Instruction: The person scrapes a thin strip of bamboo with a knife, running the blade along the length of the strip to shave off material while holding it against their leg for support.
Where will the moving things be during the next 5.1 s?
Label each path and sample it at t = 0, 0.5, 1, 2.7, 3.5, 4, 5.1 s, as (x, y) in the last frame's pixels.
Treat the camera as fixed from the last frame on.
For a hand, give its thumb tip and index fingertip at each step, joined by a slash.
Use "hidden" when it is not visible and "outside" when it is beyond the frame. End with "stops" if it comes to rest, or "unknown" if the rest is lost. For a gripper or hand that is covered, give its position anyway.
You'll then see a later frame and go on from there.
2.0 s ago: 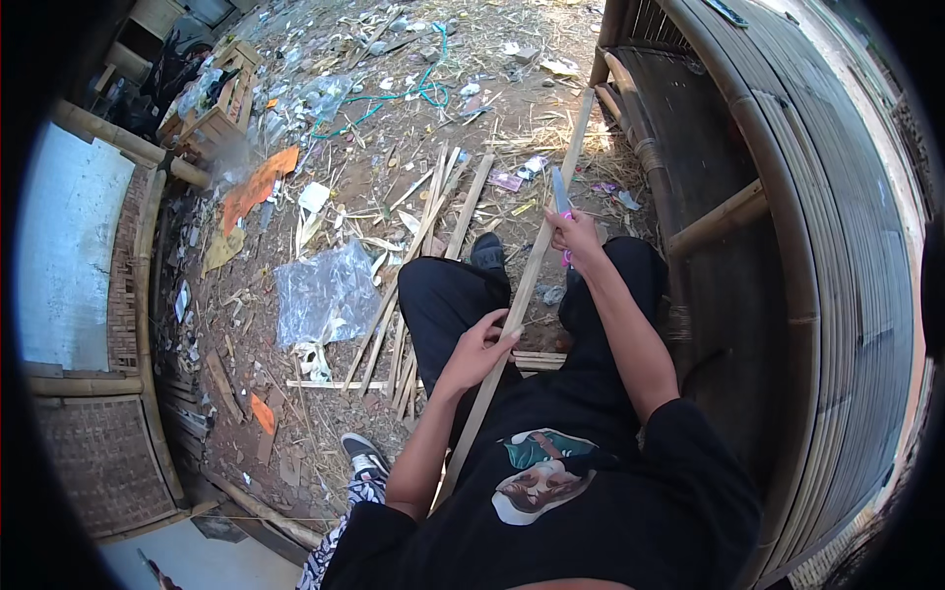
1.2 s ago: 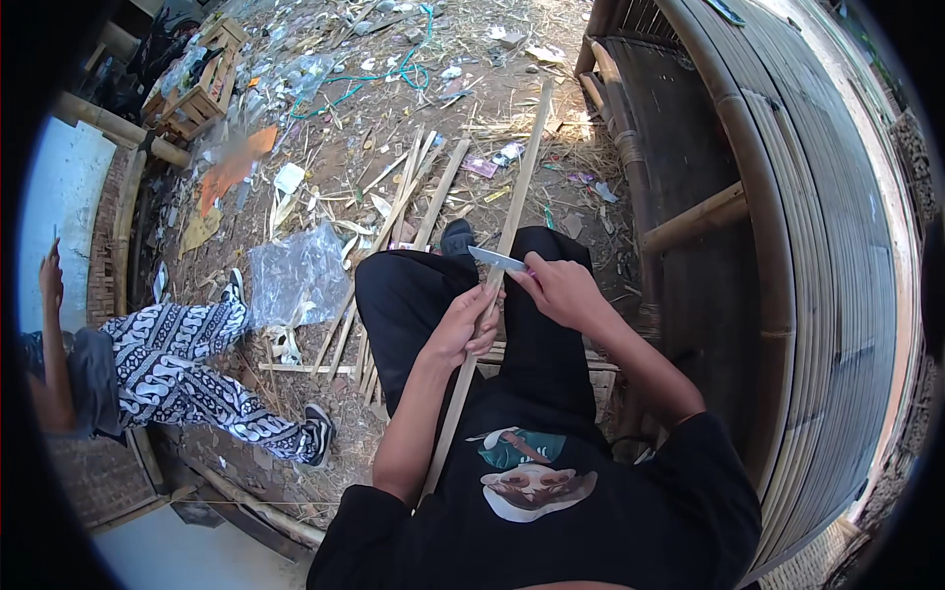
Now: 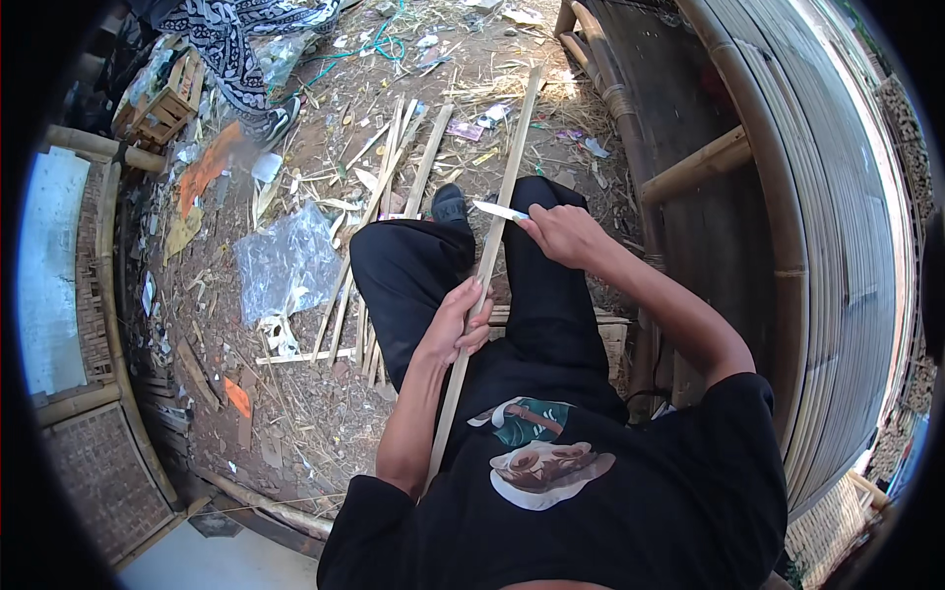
long thin bamboo strip: (489, 260) (502, 252) (501, 256) (488, 269) (495, 258) (490, 249) (470, 297)
pink-handled knife: (520, 217) (510, 230) (510, 241) (507, 224) (533, 219) (510, 230) (489, 244)
left hand: (477, 277)/(490, 291) (495, 258)/(508, 270) (495, 263)/(506, 277) (470, 296)/(483, 312) (492, 278)/(504, 289) (488, 252)/(501, 264) (455, 332)/(472, 346)
right hand: (523, 218)/(545, 221) (519, 232)/(544, 236) (516, 241)/(539, 241) (517, 228)/(537, 233) (546, 226)/(553, 226) (525, 226)/(531, 231) (515, 247)/(520, 248)

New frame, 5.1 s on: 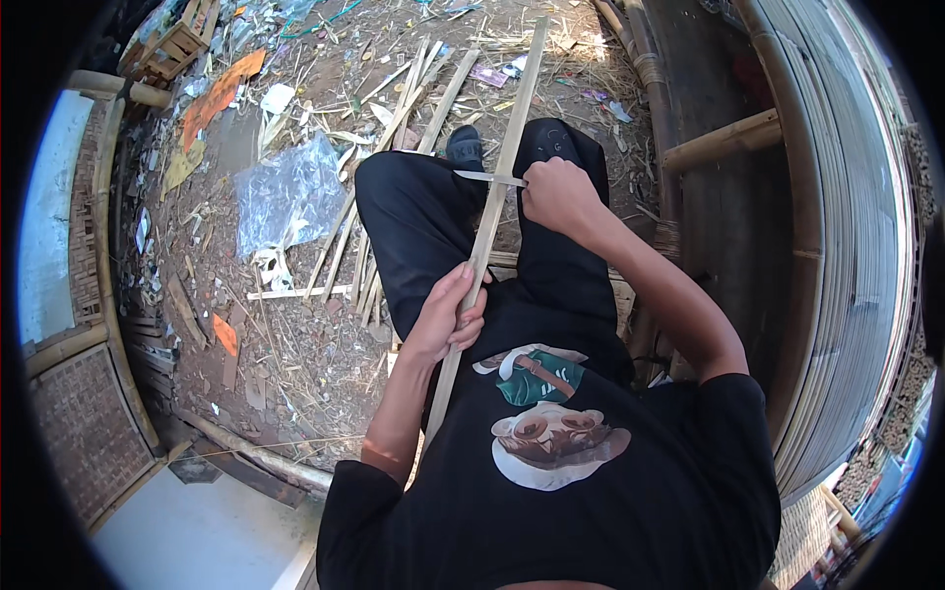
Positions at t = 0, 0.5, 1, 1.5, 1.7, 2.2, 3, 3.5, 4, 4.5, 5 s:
long thin bamboo strip: (487, 229) (498, 218) (497, 207) (485, 216) (482, 231) (499, 200) (501, 213) (458, 253) (460, 260) (476, 224) (469, 228)
pink-handled knife: (509, 180) (516, 186) (507, 189) (495, 193) (510, 171) (523, 172) (528, 155) (506, 159) (491, 220) (485, 209) (473, 213)
left hand: (468, 264)/(484, 281) (495, 194)/(510, 210) (514, 209)/(512, 200) (510, 238)/(495, 220) (496, 285)/(483, 270) (518, 201)/(509, 216) (510, 248)/(504, 254) (461, 308)/(454, 316) (476, 237)/(479, 251) (491, 224)/(490, 230) (484, 225)/(480, 227)
right hand: (536, 185)/(540, 188) (544, 191)/(547, 190) (527, 191)/(533, 189) (521, 187)/(524, 189) (535, 187)/(538, 178) (551, 182)/(553, 178) (556, 164)/(555, 162) (522, 177)/(522, 172) (509, 237)/(513, 226) (505, 219)/(509, 213) (491, 218)/(496, 215)

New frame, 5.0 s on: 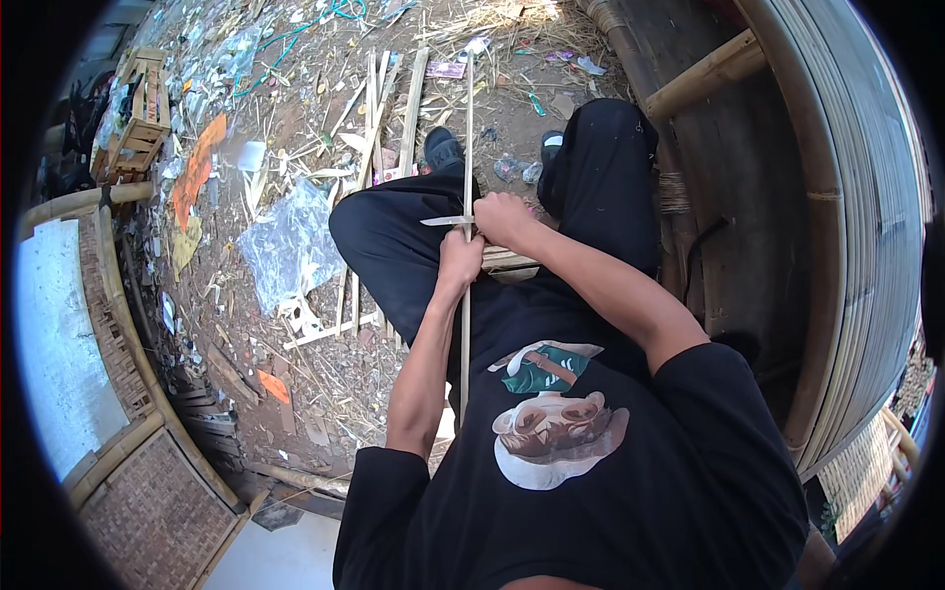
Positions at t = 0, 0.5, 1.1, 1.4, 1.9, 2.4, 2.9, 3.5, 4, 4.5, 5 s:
long thin bamboo strip: (467, 236) (458, 217) (452, 202) (457, 211) (477, 229) (459, 215) (464, 229) (460, 234) (467, 234) (468, 239) (474, 242)
pink-handled knife: (467, 220) (475, 189) (472, 191) (467, 206) (510, 136) (467, 197) (470, 210) (467, 226) (470, 207) (472, 224) (483, 194)
left hand: (479, 229)/(477, 231) (467, 243)/(461, 249) (466, 211)/(463, 219) (476, 220)/(471, 218) (487, 268)/(484, 255) (473, 228)/(475, 219) (470, 233)/(465, 214) (466, 243)/(459, 225) (475, 254)/(470, 231) (477, 262)/(469, 241) (479, 271)/(472, 248)
right hand: (485, 219)/(490, 214) (501, 204)/(504, 199) (483, 194)/(490, 193) (487, 212)/(494, 206) (522, 149)/(526, 145) (490, 202)/(495, 197) (484, 218)/(493, 211) (485, 235)/(489, 223) (488, 214)/(493, 207) (490, 230)/(493, 220) (500, 206)/(508, 200)

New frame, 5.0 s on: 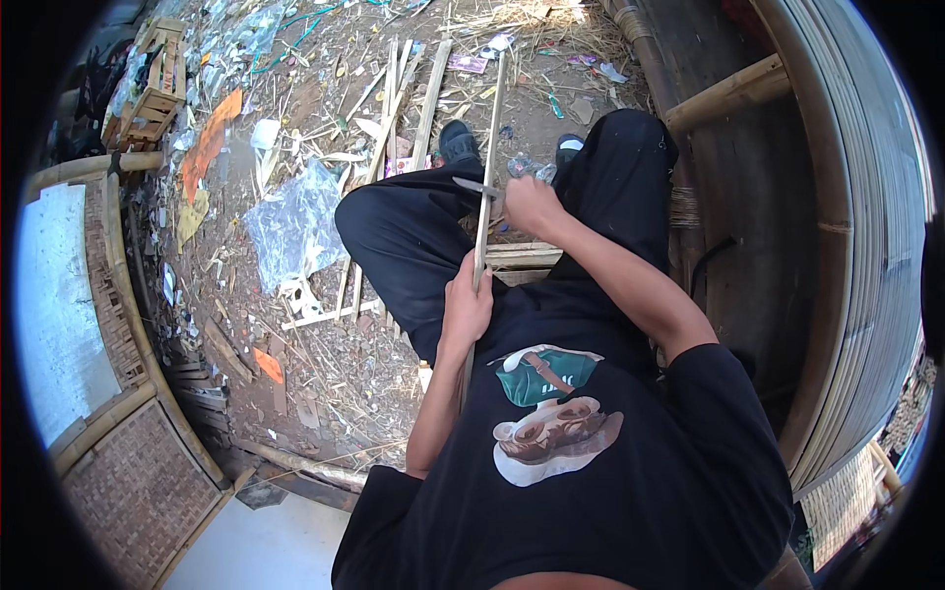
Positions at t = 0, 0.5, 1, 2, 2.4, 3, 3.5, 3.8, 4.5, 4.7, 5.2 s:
long thin bamboo strip: (481, 239) (473, 238) (473, 237) (471, 234) (477, 225) (477, 236) (472, 227) (467, 222) (484, 234) stops
pink-handled knife: (495, 192) (481, 223) (482, 220) (490, 212) (477, 250) (490, 201) (477, 243) (477, 232) (490, 210) (494, 211) (483, 220)
left hand: (485, 269)/(480, 245) (478, 265)/(472, 245) (479, 263)/(474, 242) (484, 263)/(482, 241) (487, 258)/(483, 238) (484, 278)/(473, 248) (479, 281)/(467, 254) (472, 285)/(459, 259) (490, 262)/(492, 247) (492, 254)/(492, 236) (483, 241)/(478, 221)
right hand: (511, 206)/(519, 200) (504, 228)/(507, 218) (503, 230)/(508, 220) (490, 207)/(501, 224) (479, 242)/(489, 261) (495, 193)/(501, 215) (485, 235)/(492, 253) (481, 221)/(496, 238) (504, 230)/(517, 220) (516, 228)/(520, 220) (504, 235)/(509, 227)

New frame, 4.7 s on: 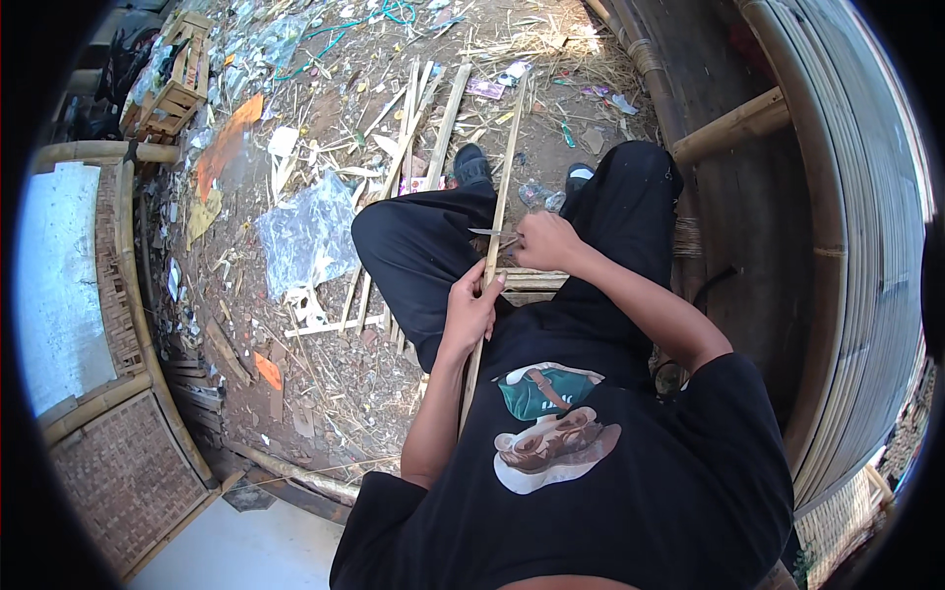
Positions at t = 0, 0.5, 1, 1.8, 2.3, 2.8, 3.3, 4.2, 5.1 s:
long thin bamboo strip: (493, 251) (488, 257) (488, 257) (481, 263) (482, 251) (477, 253) (488, 253) (472, 265) (478, 273)
pink-handled knife: (505, 233) (494, 241) (492, 243) (483, 244) (486, 238) (480, 230) (503, 184) (489, 193) (566, 184)
left hand: (502, 273)/(502, 257) (493, 262)/(489, 242) (492, 265)/(490, 245) (485, 267)/(482, 245) (486, 261)/(489, 235) (480, 272)/(480, 244) (486, 285)/(489, 254) (475, 319)/(477, 289) (475, 342)/(477, 319)
right hand: (525, 250)/(530, 243) (513, 257)/(518, 249) (509, 259)/(514, 250) (495, 253)/(502, 245) (502, 249)/(506, 241) (496, 240)/(502, 233) (521, 203)/(524, 195) (509, 194)/(510, 192) (543, 153)/(548, 154)

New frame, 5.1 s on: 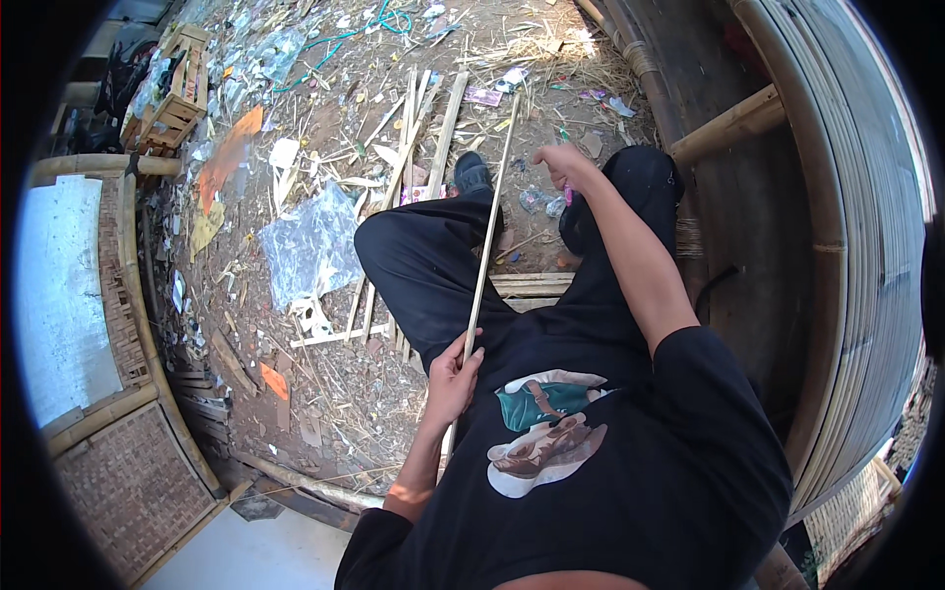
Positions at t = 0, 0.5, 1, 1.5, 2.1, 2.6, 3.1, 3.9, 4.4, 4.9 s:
long thin bamboo strip: (481, 280) (459, 283) (463, 267) (469, 275) (464, 275) (477, 274) (474, 279) (481, 282) (480, 282) (489, 282)
pink-handled knife: (567, 189) (553, 210) (493, 209) (484, 258) (503, 207) (499, 232) (494, 237) (488, 254) (484, 256) (494, 255)
left hand: (480, 348)/(482, 326) (467, 332)/(468, 317) (464, 272)/(483, 272) (467, 268)/(485, 272) (458, 279)/(476, 284) (466, 267)/(487, 273) (472, 254)/(488, 263) (476, 271)/(491, 279) (477, 279)/(492, 289) (482, 279)/(497, 288)
right hand: (543, 159)/(548, 159) (547, 196)/(557, 204) (503, 209)/(507, 212) (494, 257)/(510, 254) (511, 217)/(524, 217) (511, 245)/(518, 233) (508, 243)/(518, 238) (520, 245)/(519, 235) (524, 252)/(516, 241) (522, 258)/(524, 247)

